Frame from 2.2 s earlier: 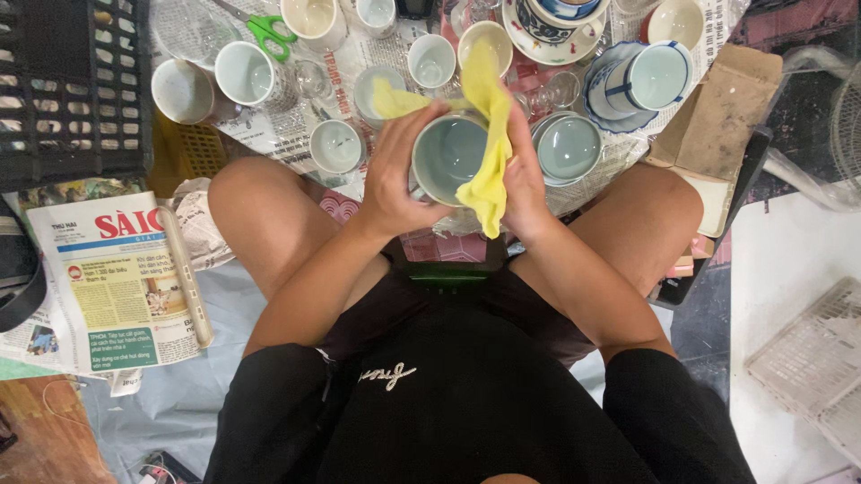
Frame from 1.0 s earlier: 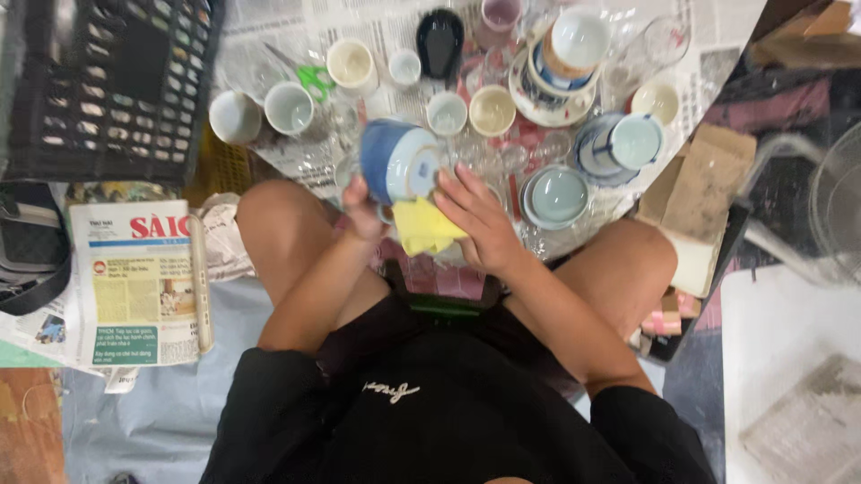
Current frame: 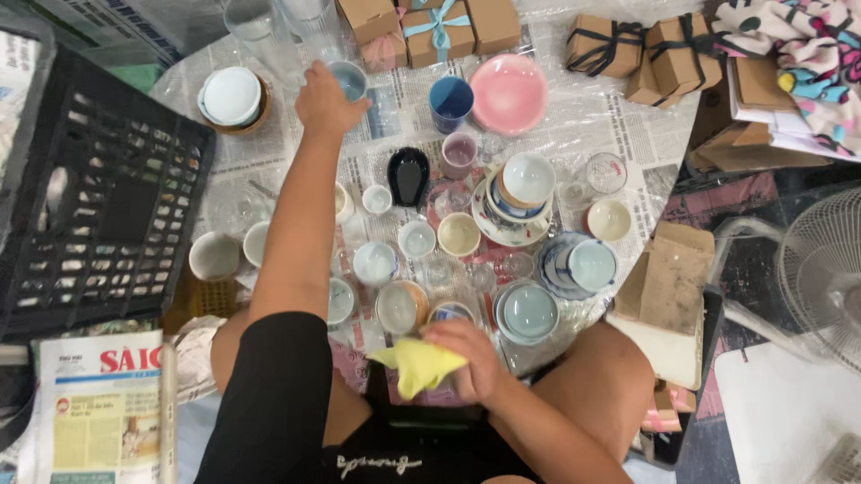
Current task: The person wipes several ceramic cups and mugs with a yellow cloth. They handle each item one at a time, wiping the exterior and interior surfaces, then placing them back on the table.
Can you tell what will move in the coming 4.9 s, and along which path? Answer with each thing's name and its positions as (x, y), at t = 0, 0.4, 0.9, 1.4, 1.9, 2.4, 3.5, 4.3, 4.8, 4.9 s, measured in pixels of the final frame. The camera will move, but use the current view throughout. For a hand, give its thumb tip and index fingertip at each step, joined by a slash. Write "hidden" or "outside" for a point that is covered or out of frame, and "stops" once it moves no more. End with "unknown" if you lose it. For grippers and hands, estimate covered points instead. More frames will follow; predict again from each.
yellow cloth: (420, 363) (413, 354) (413, 357) (417, 343) (465, 271) (496, 269) (455, 326) (464, 328) (481, 288) (479, 290)
blue ceramic mug: (346, 83) (337, 86) (334, 101) (334, 101) (334, 101) hidden hidden hidden hidden hidden
cream cup with blue emblem: (342, 203) (342, 203) (342, 202) (320, 170) (378, 236) (400, 316) (412, 342) (414, 349) (386, 315) (389, 312)
left hand: (369, 106)/(317, 68) (358, 114)/(309, 65) (345, 226)/(339, 178) (333, 201)/(322, 146) (342, 214)/(390, 201) (388, 327)/(428, 283) (395, 377)/(438, 307) (395, 391)/(439, 327) (380, 346)/(405, 275) (385, 342)/(405, 273)
right hand: (451, 352)/(431, 332) (446, 347)/(424, 327) (442, 355)/(424, 332) (451, 344)/(430, 321) (494, 280)/(478, 263) (514, 289)/(492, 263) (465, 316)/(473, 312) (454, 321)/(473, 317) (567, 283)/(554, 260) (567, 284)/(549, 257)

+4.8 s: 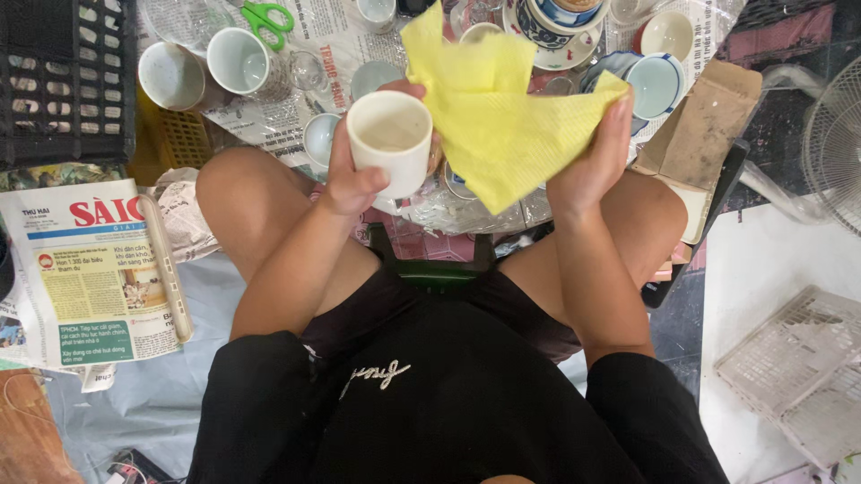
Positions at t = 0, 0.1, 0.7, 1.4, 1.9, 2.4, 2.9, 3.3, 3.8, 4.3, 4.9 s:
yellow cloth: (504, 118) (502, 121) (463, 171) (453, 182) (478, 161) (486, 192) (488, 178) (497, 163) (509, 164) (509, 175) (505, 153)
cream cup with blue emblem: (390, 140) (394, 138) (430, 182) (427, 162) (470, 135) (465, 161) (460, 153) (462, 144) (484, 137) (469, 151) (465, 134)
left hand: (385, 174)/(413, 90) (392, 170)/(412, 88) (465, 217)/(463, 136) (421, 150)/(438, 131) (448, 161)/(452, 104) (412, 147)/(452, 130) (436, 170)/(456, 120) (455, 188)/(454, 109) (443, 179)/(449, 110) (431, 166)/(455, 140) (441, 173)/(449, 119)
right hand: (618, 106)/(604, 77) (618, 108)/(598, 74) (524, 182)/(497, 164) (440, 207)/(436, 187) (499, 137)/(474, 143) (464, 191)/(456, 170) (463, 190)/(459, 162) (480, 175)/(473, 152) (515, 170)/(496, 143) (493, 185)/(484, 151) (488, 164)/(482, 142)

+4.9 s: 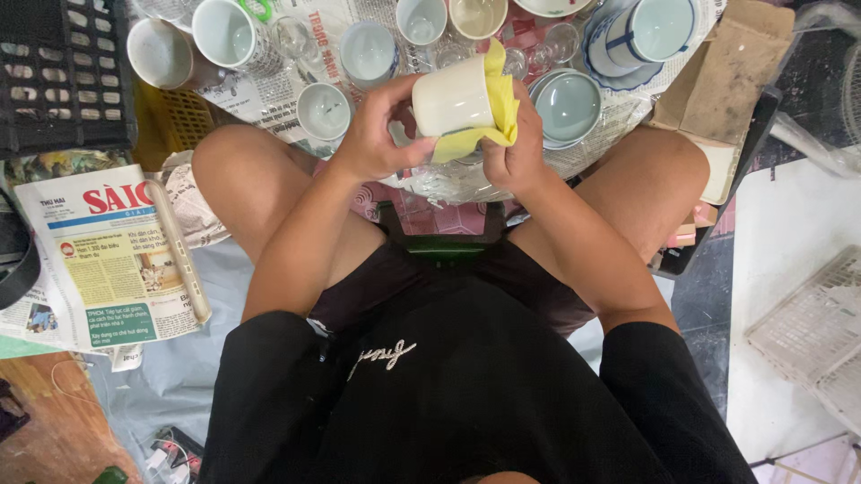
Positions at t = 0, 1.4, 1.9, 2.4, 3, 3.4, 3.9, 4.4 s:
yellow cloth: (496, 116) (495, 103) (505, 99) (498, 105) (502, 95) (498, 98) (489, 99) (499, 123)
cream cup with blue emblem: (453, 98) (451, 84) (466, 76) (452, 92) (465, 79) (452, 89) (448, 97) (446, 127)
left hand: (431, 142)/(438, 84) (433, 121)/(431, 79) (424, 114)/(439, 69) (424, 115)/(433, 72) (439, 130)/(437, 61) (431, 125)/(440, 67) (448, 145)/(449, 70) (415, 134)/(450, 91)
right hand: (479, 128)/(471, 105) (479, 116)/(469, 107) (502, 107)/(485, 95) (483, 122)/(475, 100) (505, 100)/(489, 91) (491, 116)/(482, 108) (487, 116)/(478, 97) (460, 157)/(482, 104)

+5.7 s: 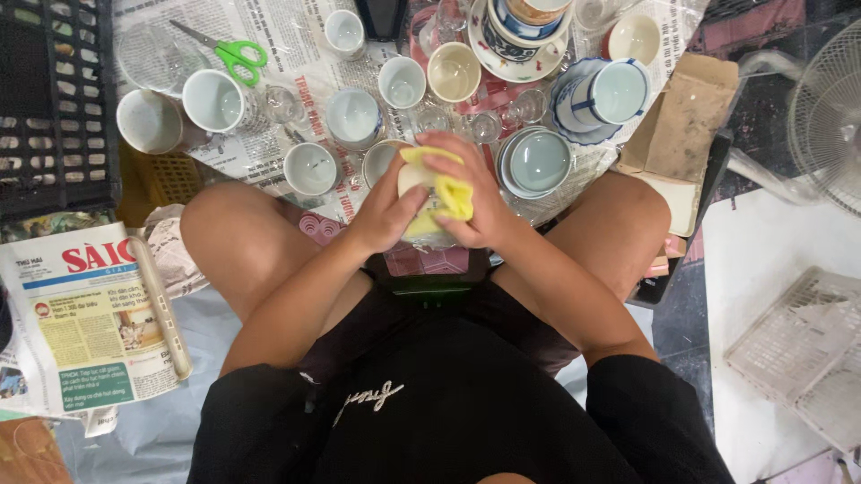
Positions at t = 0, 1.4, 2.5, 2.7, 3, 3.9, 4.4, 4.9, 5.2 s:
yellow cloth: (448, 194) (400, 159) (469, 179) (482, 105) (479, 105) (508, 96) (426, 161) (435, 166) (415, 165)
cream cup with blue emblem: (418, 184) (371, 174) (422, 188) (386, 157) (352, 153) (336, 153) (381, 163) (400, 166) (376, 151)
left hand: (426, 191)/(431, 155) (342, 143)/(393, 139) (417, 213)/(413, 150) (349, 171)/(378, 127) (303, 173)/(385, 144) (314, 193)/(360, 124) (397, 194)/(380, 112) (421, 198)/(389, 130) (387, 173)/(360, 120)
right hand: (434, 216)/(427, 155) (423, 205)/(430, 177) (467, 193)/(464, 194) (510, 139)/(503, 132) (518, 130)/(513, 115) (529, 130)/(537, 108) (428, 209)/(444, 174) (420, 207)/(437, 146) (416, 204)/(425, 142)

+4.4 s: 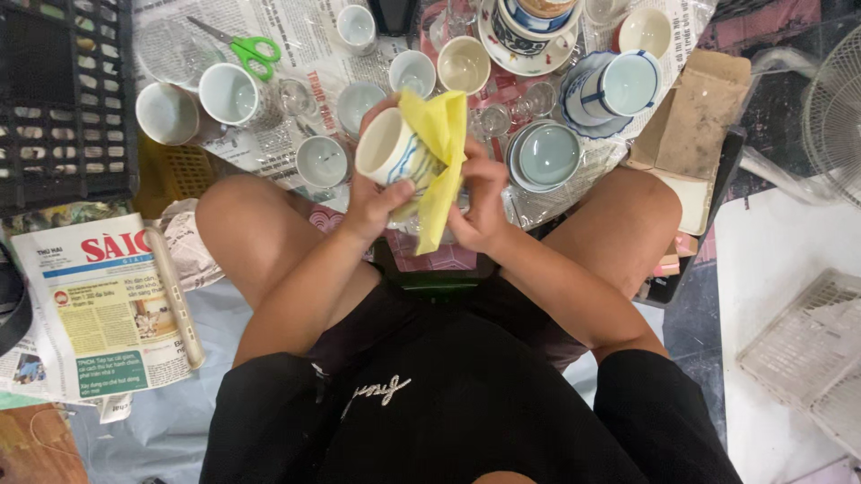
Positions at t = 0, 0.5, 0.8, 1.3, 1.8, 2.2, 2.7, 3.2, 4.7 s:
yellow cloth: (439, 151) (447, 156) (427, 154) (435, 158) (418, 161) (429, 157) (443, 186) (464, 214) (468, 175)
cream cup with blue emblem: (394, 152) (412, 155) (389, 141) (399, 155) (364, 145) (376, 146) (415, 168) (438, 185) (438, 174)
left hand: (409, 182)/(393, 102) (433, 187)/(402, 121) (400, 163)/(374, 111) (391, 173)/(396, 117) (335, 139)/(397, 117) (350, 140)/(400, 121) (394, 164)/(435, 153) (444, 213)/(440, 148) (392, 159)/(434, 143)
right hand: (439, 199)/(456, 164) (432, 197)/(449, 135) (428, 194)/(437, 131) (426, 200)/(445, 154) (436, 230)/(418, 172) (469, 187)/(434, 163) (427, 220)/(435, 157) (469, 209)/(458, 170) (429, 218)/(452, 120)

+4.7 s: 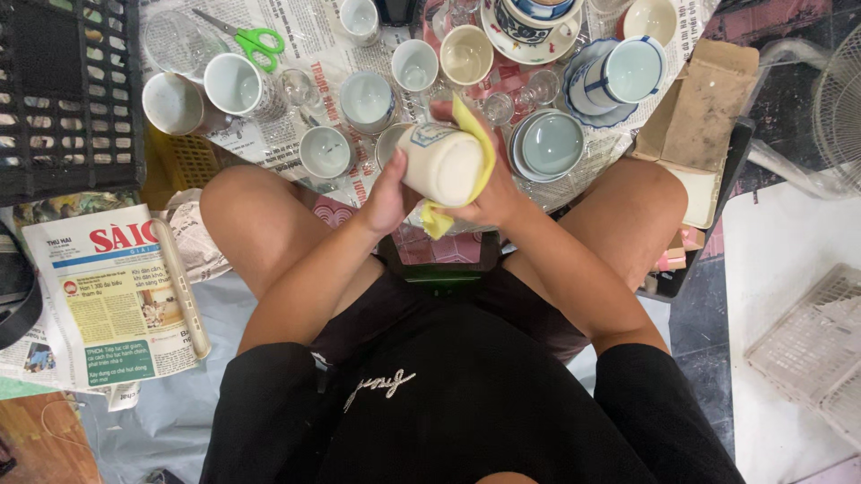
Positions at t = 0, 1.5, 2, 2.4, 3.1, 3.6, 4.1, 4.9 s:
yellow cloth: (471, 164) (472, 190) (483, 185) (504, 143) (469, 167) (460, 182) (436, 200) (472, 160)
cream cup with blue emblem: (441, 163) (443, 174) (450, 172) (394, 154) (426, 176) (414, 167) (421, 160) (439, 181)
left hand: (394, 148)/(437, 133) (466, 212)/(440, 133) (453, 198)/(442, 143) (390, 185)/(413, 115) (450, 215)/(440, 134) (412, 159)/(422, 135) (414, 154)/(421, 129) (463, 198)/(439, 133)
right hand: (432, 207)/(456, 108) (473, 160)/(452, 130) (492, 118)/(442, 110) (534, 106)/(505, 75) (464, 165)/(496, 139) (430, 223)/(428, 186) (446, 221)/(430, 183) (474, 162)/(455, 158)

